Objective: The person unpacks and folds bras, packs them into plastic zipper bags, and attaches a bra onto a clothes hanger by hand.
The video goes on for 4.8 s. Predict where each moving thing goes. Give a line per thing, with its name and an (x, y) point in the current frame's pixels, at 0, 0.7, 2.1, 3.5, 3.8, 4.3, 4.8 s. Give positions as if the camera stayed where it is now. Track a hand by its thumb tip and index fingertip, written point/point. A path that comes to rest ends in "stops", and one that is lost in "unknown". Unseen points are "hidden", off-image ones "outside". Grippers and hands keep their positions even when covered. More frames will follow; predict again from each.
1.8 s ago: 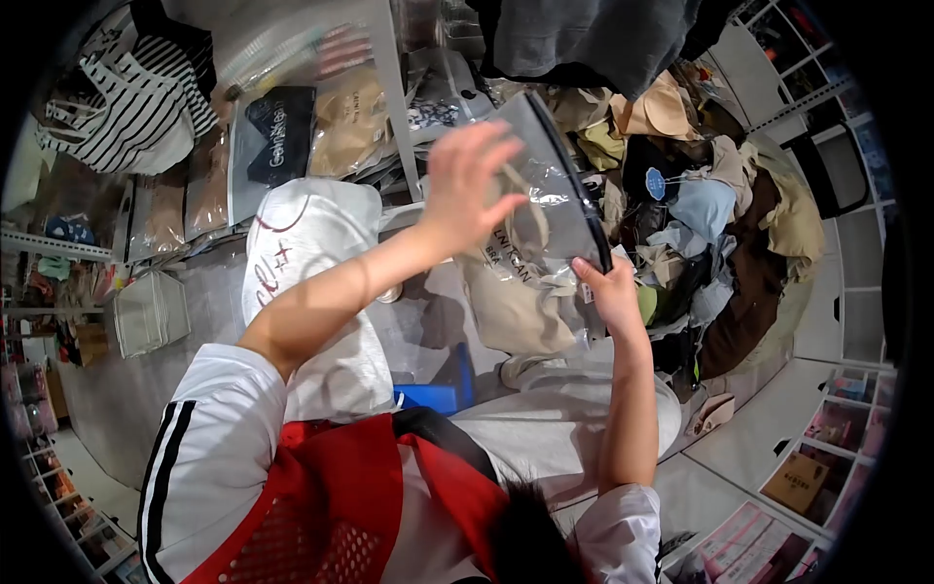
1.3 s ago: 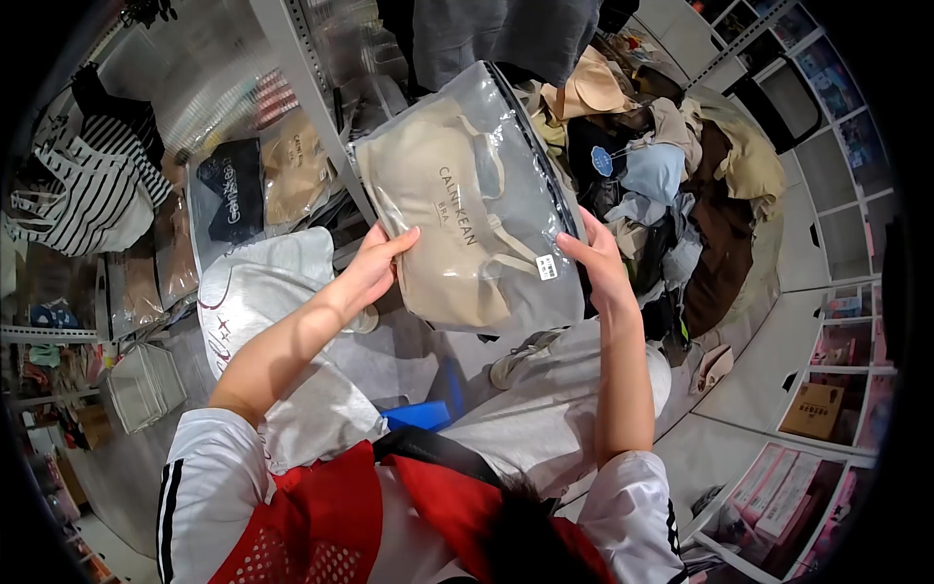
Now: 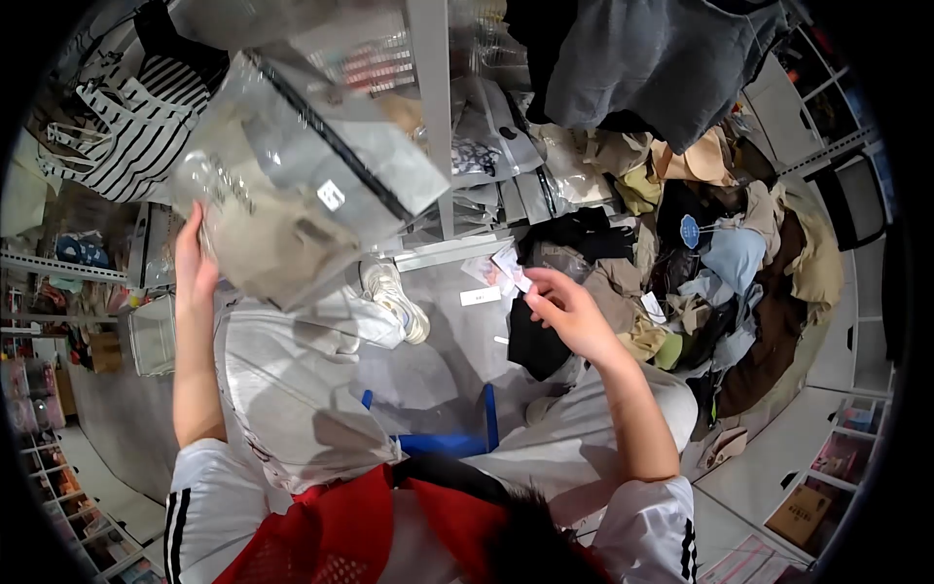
zipper bag with cream bra: (299, 182) (418, 123) (392, 133) (426, 115) (374, 120) (374, 120) hidden
zipper bag with tan bra: (400, 117) (400, 117) (268, 167) (298, 125) (356, 143) (385, 113) (427, 113)
left hand: (204, 200)/(229, 191) (393, 98)/(386, 104) (277, 139)/(274, 116) (273, 69)/(302, 13) (329, 161)/(318, 155) (313, 128)/(315, 122) (406, 177)/(413, 151)
right hand: (528, 301)/(525, 280) (557, 209)/(549, 206) (492, 59)/(503, 77) (518, 127)/(532, 115) (461, 78)/(471, 80) (479, 83)/(490, 68) (493, 167)/(497, 148)

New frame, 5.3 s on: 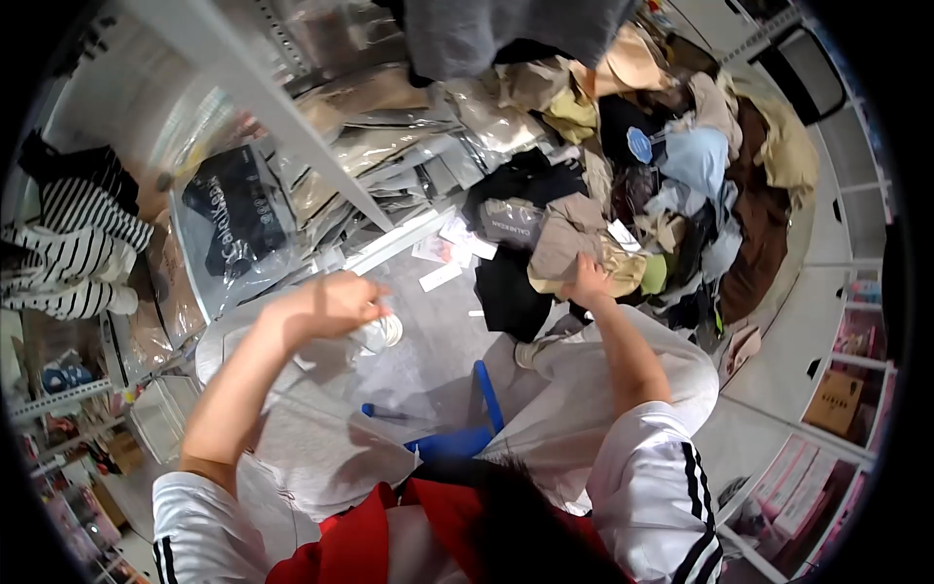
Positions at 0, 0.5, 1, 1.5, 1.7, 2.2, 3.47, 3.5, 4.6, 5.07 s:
taupe camisole top: (566, 238) (574, 243) (543, 248) (555, 228) (543, 271) (494, 279) hidden hidden hidden (576, 198)
pink padded bra: (740, 350) (740, 350) (740, 350) (740, 350) (740, 350) (740, 350) (740, 350) (740, 350) (738, 352) (782, 359)
left hand: (389, 311)/(377, 301) (499, 299)/(507, 265) (557, 189)/(566, 207) (521, 193)/(501, 141) (564, 250)/(570, 237) (539, 164)/(554, 172) (577, 296)/(575, 296) (584, 297)/(579, 303) (636, 320)/(645, 307) (671, 309)/(681, 301)
right hand: (566, 284)/(581, 249) (581, 252)/(586, 245) (663, 255)/(661, 225) (695, 209)/(672, 207) (598, 216)/(580, 226) (509, 226)/(503, 228) (699, 318)/(673, 316) (716, 332)/(690, 328) (713, 370)/(712, 368) (768, 380)/(771, 380)

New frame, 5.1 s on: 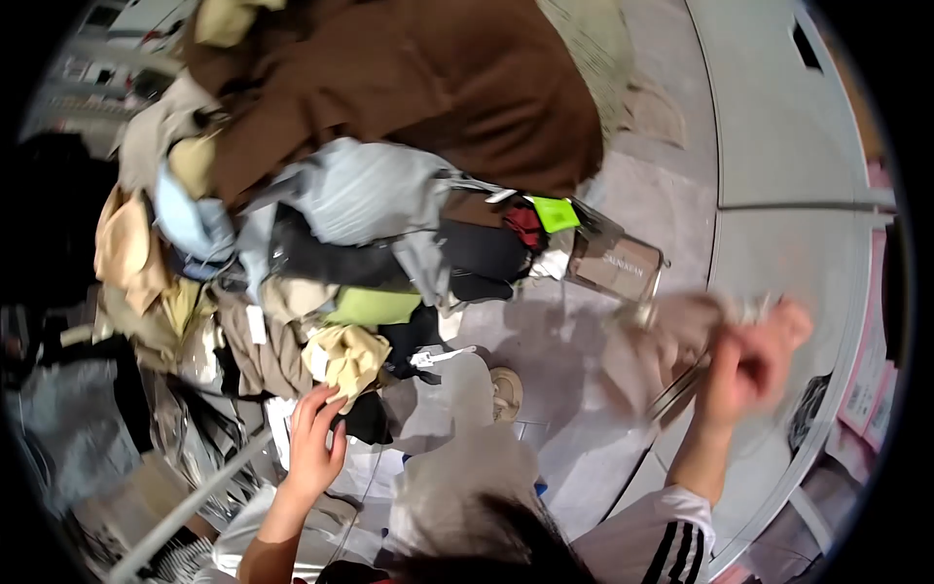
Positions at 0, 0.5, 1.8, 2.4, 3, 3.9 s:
pink padded bra: (671, 350) hidden outside (264, 558) outside (155, 394)
left hand: (338, 427)/(341, 402) outside (199, 571)/(225, 583) (269, 548)/(256, 521) (243, 583)/(238, 565) (160, 413)/(156, 420)
right hand: (719, 320)/(727, 325) outside (239, 541)/(239, 523) (244, 525)/(255, 519) (301, 546)/(287, 535) (210, 580)/(196, 568)

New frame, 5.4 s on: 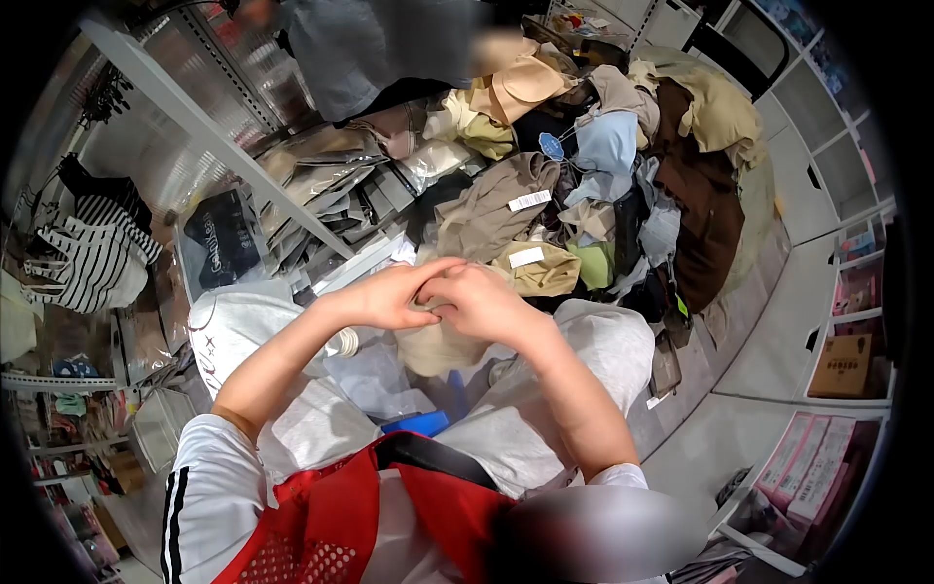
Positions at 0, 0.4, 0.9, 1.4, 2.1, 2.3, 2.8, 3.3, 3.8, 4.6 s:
khaki thin-strap bra: (438, 339) (457, 289) (474, 277) (474, 285) (468, 283) (464, 270) (469, 264) (443, 320) (530, 249) (546, 228)
cream ribbed bra top: (445, 117) (445, 117) (445, 117) (445, 117) (445, 117) (445, 117) (445, 117) (445, 117) (457, 108) (402, 268)
left hand: (434, 316)/(454, 270) (396, 348)/(384, 332) (353, 318)/(353, 317) (389, 254)/(375, 229) (365, 272)/(373, 225) (354, 261)/(359, 212) (373, 265)/(381, 229) (456, 275)/(459, 246) (456, 126)/(436, 99) (351, 289)/(356, 282)
right hand: (442, 310)/(431, 297) (538, 209)/(534, 198) (584, 202)/(589, 185) (592, 177)/(590, 161) (580, 202)/(575, 217) (583, 186)/(571, 182) (536, 204)/(539, 184) (454, 297)/(463, 230) (537, 274)/(547, 270) (558, 216)/(568, 229)

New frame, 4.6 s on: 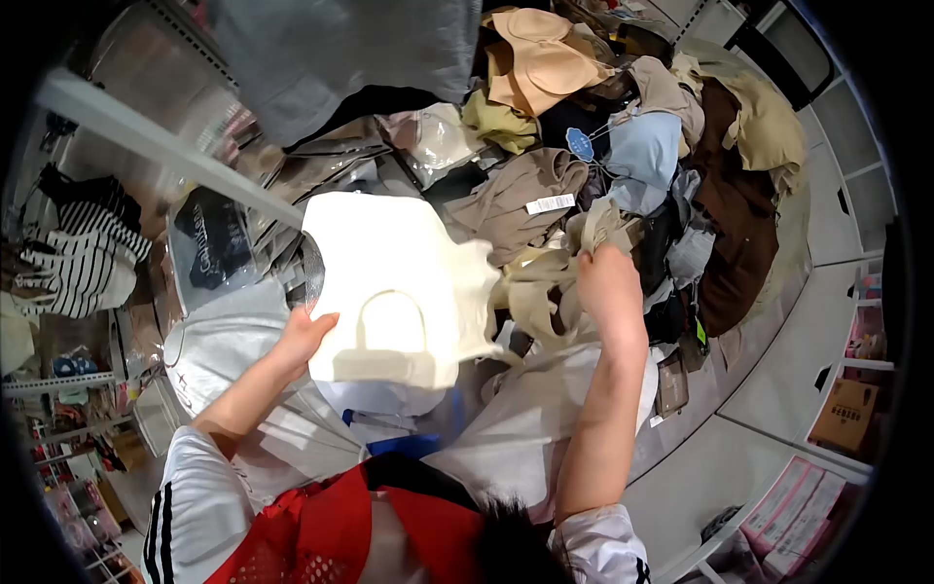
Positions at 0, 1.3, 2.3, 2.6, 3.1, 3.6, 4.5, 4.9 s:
khaki thin-strap bra: (569, 263) (510, 200) stops
cream ribbed bra top: (397, 292) (323, 478) (273, 531) (111, 500) (229, 447) (231, 430) (234, 445) (216, 463)
clear plastic bra form: (304, 263) (236, 405) (121, 501) (88, 534) (257, 481) (236, 494) hidden hidden
left hand: (339, 316)/(345, 304) (268, 464)/(289, 434) (161, 464)/(175, 442) unknown
right hand: (585, 254)/(595, 267) (416, 478)/(422, 447) (340, 550)/(371, 518) outside (330, 494)/(312, 467) (270, 488)/(233, 446) (501, 233)/(517, 204) (349, 429)/(353, 414)

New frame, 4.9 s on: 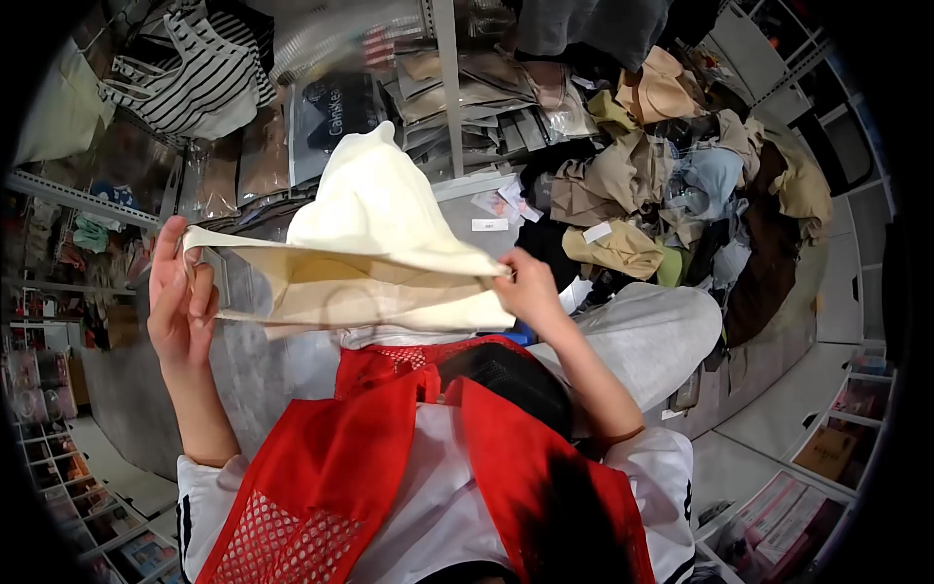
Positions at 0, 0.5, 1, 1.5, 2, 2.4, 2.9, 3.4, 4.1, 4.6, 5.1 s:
cream ribbed bra top: (365, 255) (465, 135) (550, 186) (512, 178) (374, 104) (346, 129) (316, 151) (329, 153) (353, 136) (498, 164) (608, 196)
black clip hanger: hidden hidden hidden hidden outside outside outside outside (544, 71) (644, 116) (702, 130)
left hand: (179, 272)/(183, 213) (147, 40)/outside outside (562, 100)/(548, 40) (368, 46)/(371, 16) (349, 97)/(353, 67) (314, 107)/(314, 78) (328, 98)/(334, 67) (336, 66)/(344, 17) (478, 11)/outside (593, 84)/(590, 81)
right hand: (498, 276)/(501, 266) (720, 139)/(720, 110) (765, 78)/outside (580, 101)/(557, 32) outside outside outside outside (574, 100)/(578, 109) (643, 138)/(645, 138) (701, 155)/(702, 155)

